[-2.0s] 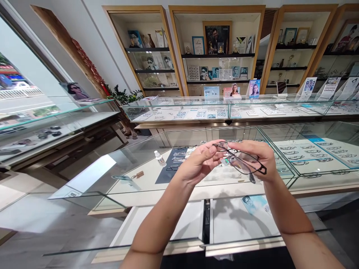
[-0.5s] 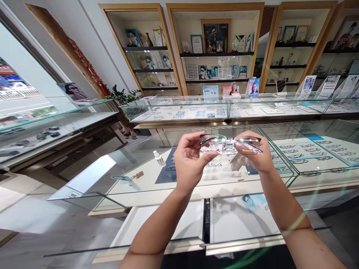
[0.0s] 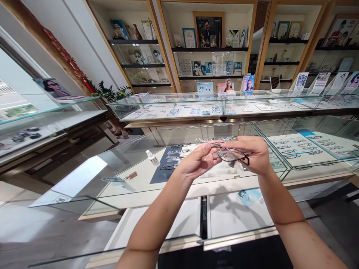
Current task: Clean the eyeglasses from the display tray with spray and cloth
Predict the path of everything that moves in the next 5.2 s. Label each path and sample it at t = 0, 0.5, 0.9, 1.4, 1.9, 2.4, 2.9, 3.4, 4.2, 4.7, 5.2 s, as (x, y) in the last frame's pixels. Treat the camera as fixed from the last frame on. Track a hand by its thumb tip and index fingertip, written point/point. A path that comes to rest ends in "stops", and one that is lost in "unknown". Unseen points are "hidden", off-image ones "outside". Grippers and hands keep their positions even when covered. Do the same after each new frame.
dark-framed eyeglasses with gold lens lettering: (231, 154) (245, 148) (252, 142) (249, 144) (247, 146) (247, 146) hidden hidden hidden hidden hidden
thin black-framed eyeglasses with tag: hidden hidden hidden (249, 138) (249, 138) (248, 139) (241, 138) (217, 159) (210, 155) (216, 157) (222, 159)
left hand: (212, 143)/(220, 144) (234, 145)/(235, 152) (218, 164)/(216, 166) (216, 168)/(214, 171) (216, 169)/(215, 172) (214, 172)/(213, 171) (216, 170)/(213, 170) (216, 163)/(213, 170) (211, 159)/(206, 163) (215, 162)/(211, 167) (216, 163)/(213, 167)
right hand: (226, 152)/(218, 146) (237, 152)/(240, 152) (261, 145)/(260, 143) unknown

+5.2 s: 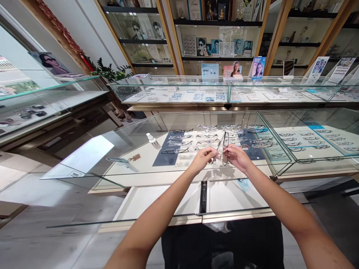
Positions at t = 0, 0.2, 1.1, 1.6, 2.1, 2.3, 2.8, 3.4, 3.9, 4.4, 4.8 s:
thin black-framed eyeglasses with tag: (224, 148) (227, 150) (225, 148) (225, 149) (236, 137) (243, 133) (240, 135) (236, 140) (227, 118) (217, 124) (229, 114)
small white spray bottle: (153, 141) (153, 141) (153, 141) (153, 141) (153, 141) (153, 141) (154, 140) (174, 136) (196, 117) (197, 117) (210, 130)
left hand: (218, 151)/(214, 155) (211, 148)/(206, 152) (210, 146)/(215, 147) (211, 144)/(209, 148) (203, 138)/(203, 139) (171, 134)/(166, 129) (160, 140)/(155, 138) (166, 124)/(179, 133) (191, 101)/(205, 123) (211, 110)/(206, 126) (225, 128)/(211, 136)
right hand: (226, 148)/(228, 151) (228, 150)/(232, 152) (226, 147)/(230, 149) (227, 148)/(229, 150) (239, 139)/(240, 139) (243, 136)/(244, 135) (239, 137)/(242, 138) (233, 140)/(236, 142) (223, 120)/(226, 125) (219, 127)/(221, 131) (228, 114)/(230, 121)

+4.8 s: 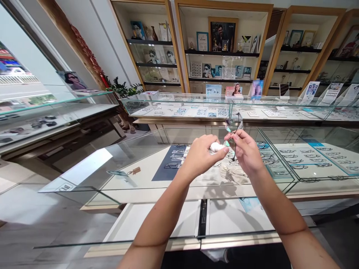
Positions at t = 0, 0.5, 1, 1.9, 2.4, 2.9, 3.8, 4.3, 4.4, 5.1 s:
thin black-framed eyeglasses with tag: (233, 134) (246, 139) (251, 153) (255, 153) (253, 155) (252, 156) (245, 152) (241, 125) (238, 126) (237, 132)
small white spray bottle: (216, 148) (175, 137) (150, 152) (153, 156) stops
cream cleaning cloth: (233, 173) (233, 173) (233, 173) (233, 173) (233, 173) (235, 179) (239, 177) (231, 158) stops
left hand: (228, 145)/(215, 152) (193, 132)/(189, 139) (156, 153)/(152, 150) (160, 151)/(139, 145) (225, 165)/(216, 171) (216, 175)/(218, 167) (223, 151)/(218, 155) (225, 137)/(212, 136) (222, 136)/(212, 137) (234, 145)/(225, 145)
right hand: (232, 133)/(233, 139) (241, 135)/(242, 139) (253, 150)/(254, 152) (255, 150)/(257, 153) (254, 152)/(255, 153) (253, 154)/(254, 154) (245, 148)/(247, 151) (238, 126)/(241, 129) (235, 129)/(237, 132) (233, 133)/(236, 138)

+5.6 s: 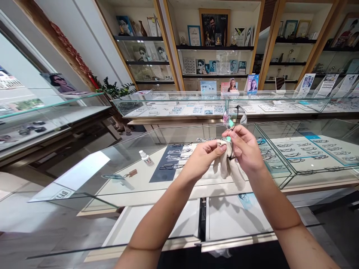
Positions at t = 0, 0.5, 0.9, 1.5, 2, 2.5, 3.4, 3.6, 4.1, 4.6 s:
thin black-framed eyeglasses with tag: (232, 132) (228, 131) (231, 131) (234, 130) (227, 134) (230, 131) (230, 129) (226, 132) stops
cream cleaning cloth: (228, 162) (225, 154) (227, 156) (226, 159) (219, 159) (225, 160) (226, 159) (220, 156) (226, 157) (221, 156)
left hand: (230, 144)/(225, 153) (232, 147)/(230, 137) (221, 142)/(230, 141) (229, 146)/(232, 143) (229, 146)/(225, 144) (226, 143)/(228, 138) (234, 150)/(231, 146) (227, 144)/(226, 138) (224, 141)/(224, 151) (227, 143)/(227, 141)
right hand: (229, 132)/(231, 136) (227, 131)/(228, 137) (229, 131)/(231, 136) (234, 132)/(233, 136) (223, 139)/(225, 142) (229, 135)/(229, 137) (231, 134)/(231, 137) (225, 137)/(226, 140) (227, 136)/(229, 141) (224, 136)/(225, 142)

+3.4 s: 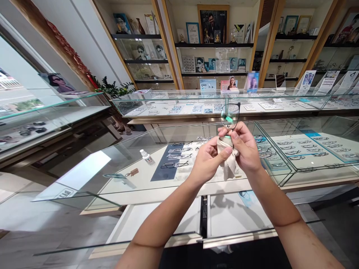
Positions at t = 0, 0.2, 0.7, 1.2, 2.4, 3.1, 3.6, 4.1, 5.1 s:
thin black-framed eyeglasses with tag: (230, 127) (226, 130) (227, 130) (225, 130) (230, 130) (226, 131) (227, 130) (233, 129) (219, 144)
cream cleaning cloth: (227, 157) (221, 154) (227, 155) (222, 154) (230, 153) (225, 158) (220, 155) (222, 149) (215, 153)
left hand: (234, 148)/(231, 145) (227, 142)/(227, 136) (225, 139)/(225, 150) (228, 141)/(227, 139) (234, 151)/(234, 147) (226, 140)/(226, 151) (228, 142)/(226, 142) (212, 131)/(218, 143) (209, 131)/(210, 143)
right hand: (232, 132)/(231, 135) (226, 135)/(227, 138) (228, 134)/(229, 139) (224, 134)/(226, 140) (231, 129)/(233, 137) (227, 133)/(229, 139) (225, 132)/(226, 138) (233, 129)/(235, 136) (218, 150)/(225, 154)

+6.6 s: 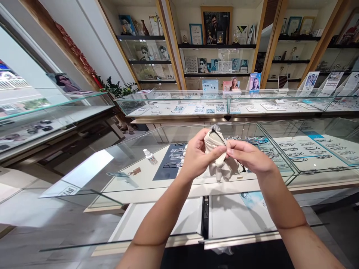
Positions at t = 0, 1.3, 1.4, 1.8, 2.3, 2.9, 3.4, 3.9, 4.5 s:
thin black-framed eyeglasses with tag: (224, 145) (224, 148) (226, 148) (222, 150) (222, 153) (234, 139) (238, 132) (230, 146) (218, 135)
cream cleaning cloth: (219, 154) (214, 159) (216, 156) (212, 157) (212, 152) (225, 147) (191, 147) (205, 151) (186, 144)
left hand: (228, 145)/(217, 143) (216, 137)/(212, 146) (215, 138)/(213, 146) (214, 133)/(208, 145) (216, 133)/(210, 147) (216, 134)/(212, 139) (200, 134)/(194, 131) (231, 157)/(216, 127) (215, 139)/(194, 122)
right hand: (225, 149)/(227, 157) (224, 152)/(226, 161) (225, 151)/(228, 159) (221, 152)/(222, 161) (220, 154)/(222, 163) (237, 133)/(237, 144) (240, 132)/(240, 141) (235, 144)/(241, 155) (232, 146)/(239, 132)

